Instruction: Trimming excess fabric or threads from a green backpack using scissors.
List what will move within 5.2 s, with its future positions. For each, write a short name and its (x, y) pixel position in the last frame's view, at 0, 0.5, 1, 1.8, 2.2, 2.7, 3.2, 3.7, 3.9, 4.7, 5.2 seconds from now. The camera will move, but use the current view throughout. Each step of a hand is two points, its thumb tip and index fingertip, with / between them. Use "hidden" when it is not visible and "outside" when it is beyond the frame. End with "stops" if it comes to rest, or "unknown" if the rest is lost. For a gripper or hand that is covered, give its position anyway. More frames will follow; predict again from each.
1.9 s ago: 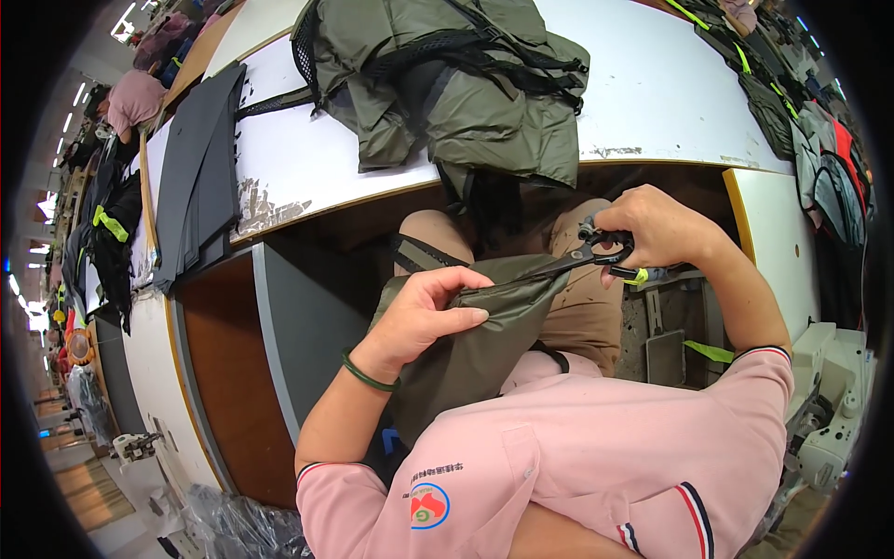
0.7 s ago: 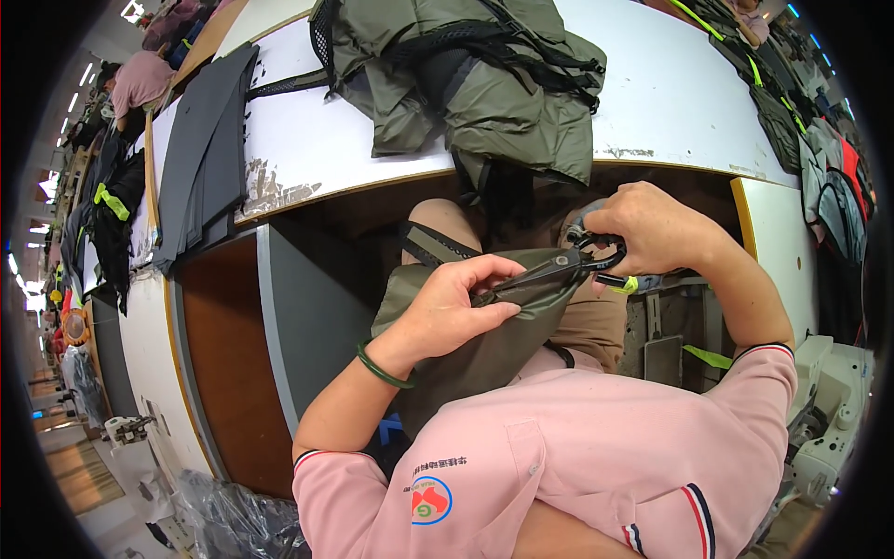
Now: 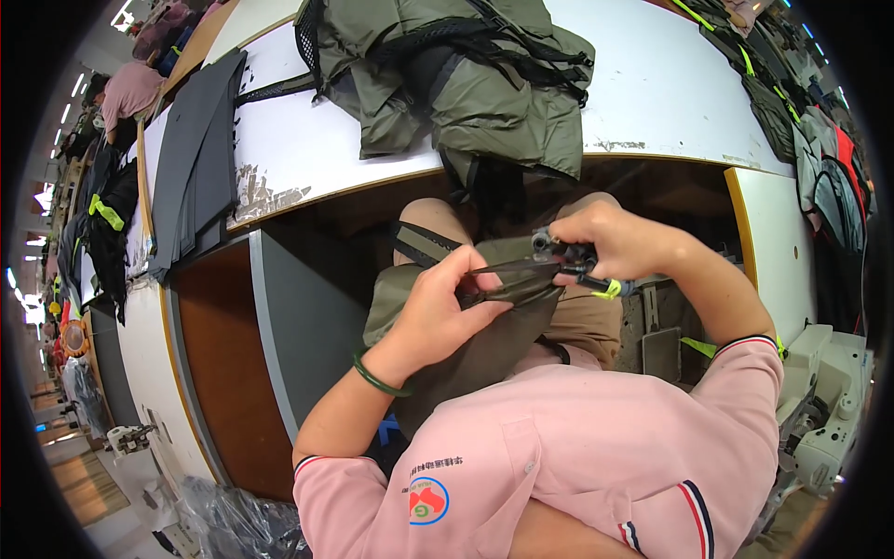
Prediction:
black-handled scissors: (556, 256) (597, 255) (597, 260) (547, 282) (566, 274) (527, 288) (524, 283) (538, 258) (537, 271) (500, 284) (518, 245)
olive green backpack piece: (475, 321) (462, 285) (465, 287) (466, 298) (463, 314) (453, 317) (451, 317) (467, 315) (472, 314) (474, 336) (472, 314)
left hand: (503, 309)/(491, 288) (458, 325)/(461, 326) (458, 320)/(463, 325) (475, 312)/(460, 321) (419, 322)/(410, 314) (423, 342)/(421, 345) (430, 340)/(426, 342) (445, 334)/(454, 312) (450, 332)/(461, 307) (483, 330)/(480, 302) (454, 321)/(455, 303)
right hand: (567, 290)/(575, 257) (631, 250)/(636, 229) (636, 250)/(641, 233) (554, 293)/(569, 274) (579, 280)/(590, 261) (555, 271)/(564, 248) (555, 255)/(571, 236) (566, 281)/(585, 239) (568, 290)/(582, 252) (513, 322)/(521, 296) (523, 299)/(538, 293)

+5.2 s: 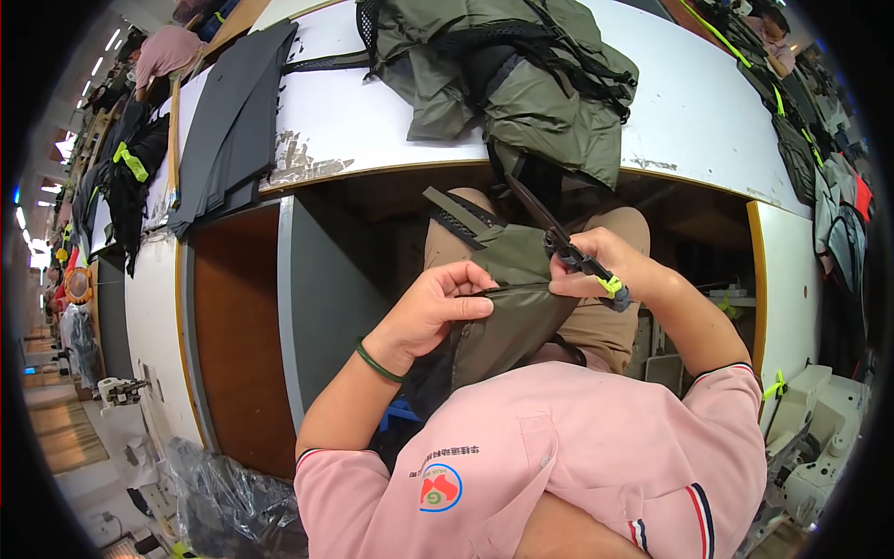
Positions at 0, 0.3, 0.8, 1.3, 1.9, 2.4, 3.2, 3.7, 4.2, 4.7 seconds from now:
black-handled scissors: (557, 240) (566, 251) (586, 256) (587, 256) (583, 255) (575, 256) (570, 300) (551, 274) (543, 276) (569, 223)
olive green backpack piece: (506, 300) (509, 301) (516, 298) (517, 298) (516, 299) (514, 298) (504, 287) (496, 309) (500, 313) (457, 320)
left hand: (488, 305)/(491, 288) (480, 281)/(487, 289) (481, 276)/(494, 291) (484, 276)/(496, 289) (485, 280)/(498, 286) (493, 283)/(499, 289) (488, 333)/(477, 334) (487, 308)/(475, 288) (501, 311)/(490, 292) (404, 354)/(405, 356)
right hand: (557, 293)/(570, 288) (565, 283)/(584, 271) (620, 232)/(640, 222) (621, 232)/(635, 220) (612, 233)/(629, 221) (568, 295)/(578, 274) (570, 321)/(566, 300) (582, 282)/(592, 259) (579, 267)/(589, 253) (579, 243)/(601, 228)

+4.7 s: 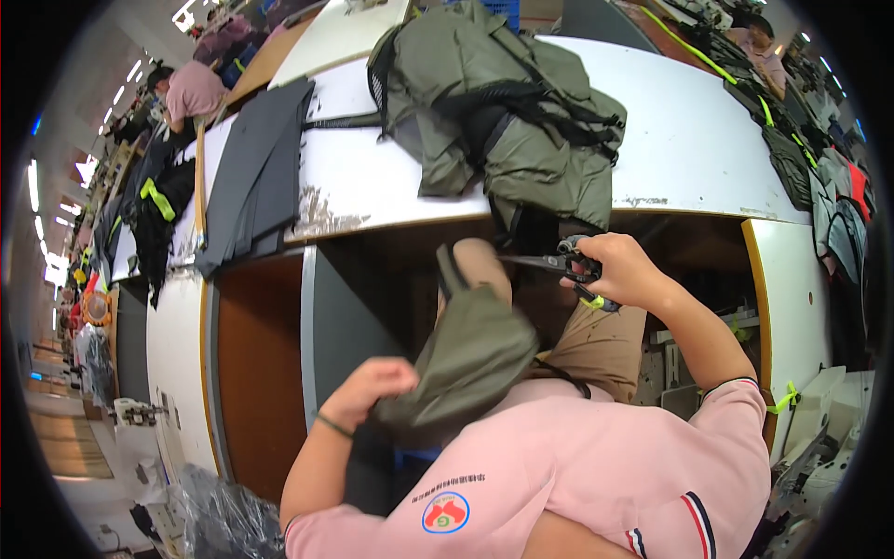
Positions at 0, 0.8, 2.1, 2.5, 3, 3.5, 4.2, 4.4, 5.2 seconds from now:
black-handled scissors: (562, 263) (484, 50) (704, 157) (567, 277) (559, 208) (599, 269) (572, 274) (578, 267) (589, 304)
olive green backpack piece with black padding: (454, 63) (455, 42) (554, 91) (472, 237) (478, 313) (478, 321) (505, 336) (511, 332) (521, 338)
left hand: (415, 388)/(416, 391) (423, 479)/(422, 480) (388, 217)/(437, 242) (424, 282)/(440, 254) (413, 388)/(428, 359) (450, 323)/(449, 311) (488, 326)/(482, 322) (495, 349)/(483, 330) (500, 367)/(488, 353)
right hand: (572, 280)/(592, 265) (483, 70)/(501, 61) (598, 181)/(635, 167) (539, 329)/(557, 305) (528, 268)/(538, 248) (540, 323)/(558, 301) (551, 325)/(559, 289) (548, 320)/(559, 302) (616, 334)/(630, 289)

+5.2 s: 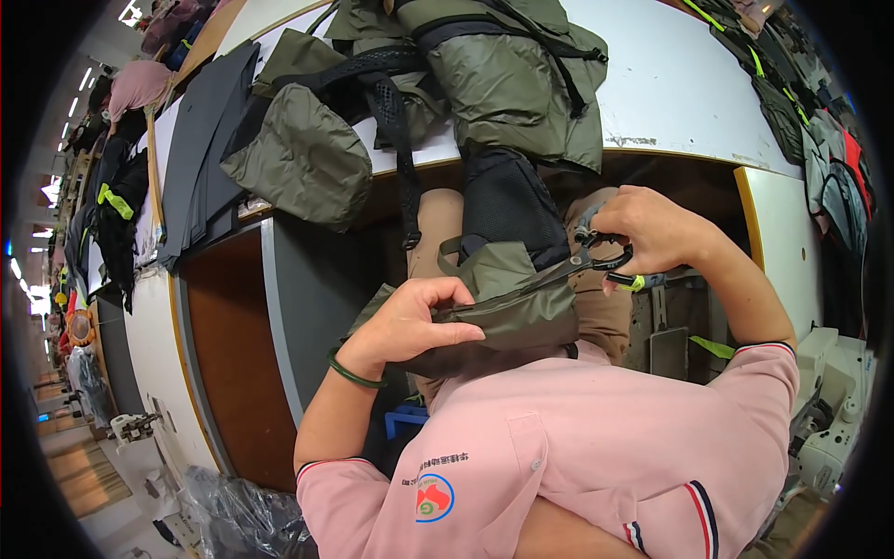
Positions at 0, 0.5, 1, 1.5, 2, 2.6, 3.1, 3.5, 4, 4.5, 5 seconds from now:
black-handled scissors: (577, 260) (576, 258) (547, 270) (546, 266) (563, 270) (596, 271) (597, 271) (540, 291) (574, 266) (542, 281) (534, 270)
olive green backpack piece with black padding: (503, 305) (501, 308) (504, 304) (506, 303) (472, 289) (483, 282) (481, 280) (482, 298) (469, 287) (460, 290) (460, 291)
left hand: (481, 338)/(467, 322) (483, 338)/(469, 322) (508, 328)/(486, 315) (510, 330)/(492, 314) (457, 310)/(445, 322) (456, 326)/(442, 344) (457, 329)/(443, 345) (464, 325)/(442, 317) (421, 338)/(423, 349) (438, 341)/(440, 357) (441, 337)/(441, 355)
right hand: (609, 293)/(622, 242) (604, 293)/(620, 245) (590, 303)/(598, 245) (586, 295)/(599, 246) (570, 305)/(581, 275) (634, 262)/(638, 238) (633, 271)/(645, 244) (566, 298)/(576, 275) (590, 275)/(594, 257) (575, 283)/(588, 237) (560, 263)/(566, 235)

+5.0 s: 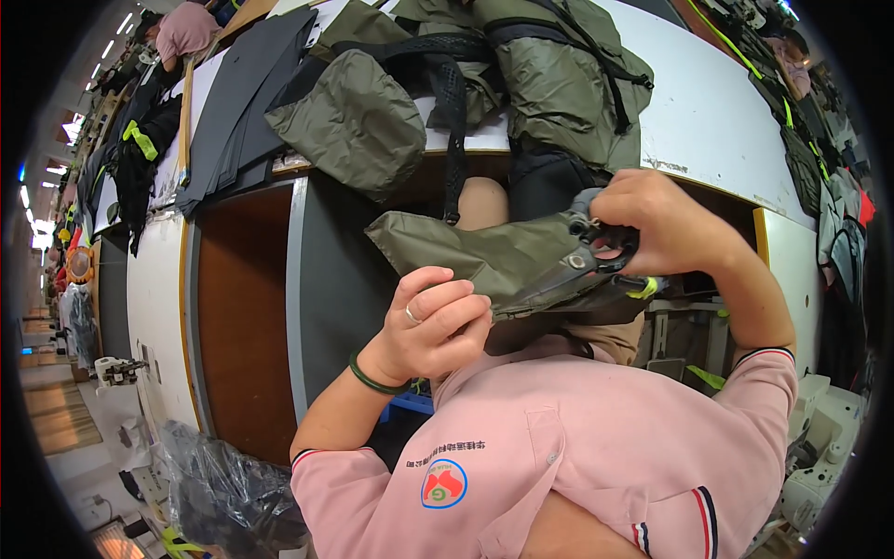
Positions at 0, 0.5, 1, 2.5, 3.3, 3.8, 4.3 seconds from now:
black-handled scissors: (577, 260) (492, 287) (584, 246) (585, 251) (590, 244) stops
olive green backpack piece with black padding: (506, 268) (511, 264) (527, 269) (539, 288) stops
left hand: (478, 312)/(478, 329) (496, 296)/(492, 292) (489, 297)/(484, 298) (503, 304)/(512, 284) (509, 296)/(517, 280) unknown
right hand: (602, 257)/(611, 232) (534, 294)/(536, 273) (609, 249)/(622, 228) (615, 264)/(631, 227) (637, 234)/(641, 211) stops

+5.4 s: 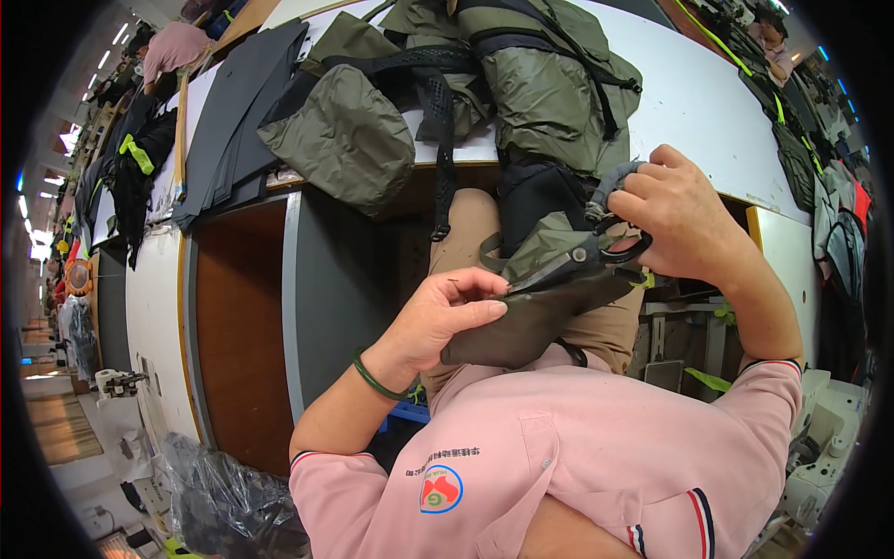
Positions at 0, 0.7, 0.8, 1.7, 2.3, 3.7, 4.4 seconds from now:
black-handled scissors: (580, 253) (571, 259) (565, 258) (575, 271) (580, 245) (560, 243) (562, 266)
olive green backpack piece with black padding: (531, 296) (527, 299) (524, 298) (533, 305) (537, 302) (537, 291) (504, 280)
left hand: (503, 310)/(509, 292) (500, 307)/(505, 291) (495, 300)/(501, 284) (510, 321)/(515, 301) (509, 325)/(514, 304) (498, 304)/(490, 274) (456, 313)/(447, 328)
right hand: (632, 235)/(635, 216) (616, 246)/(627, 225) (605, 254)/(619, 229) (617, 275)/(625, 233) (602, 283)/(618, 244) (598, 216)/(609, 202) (567, 299)/(577, 271)

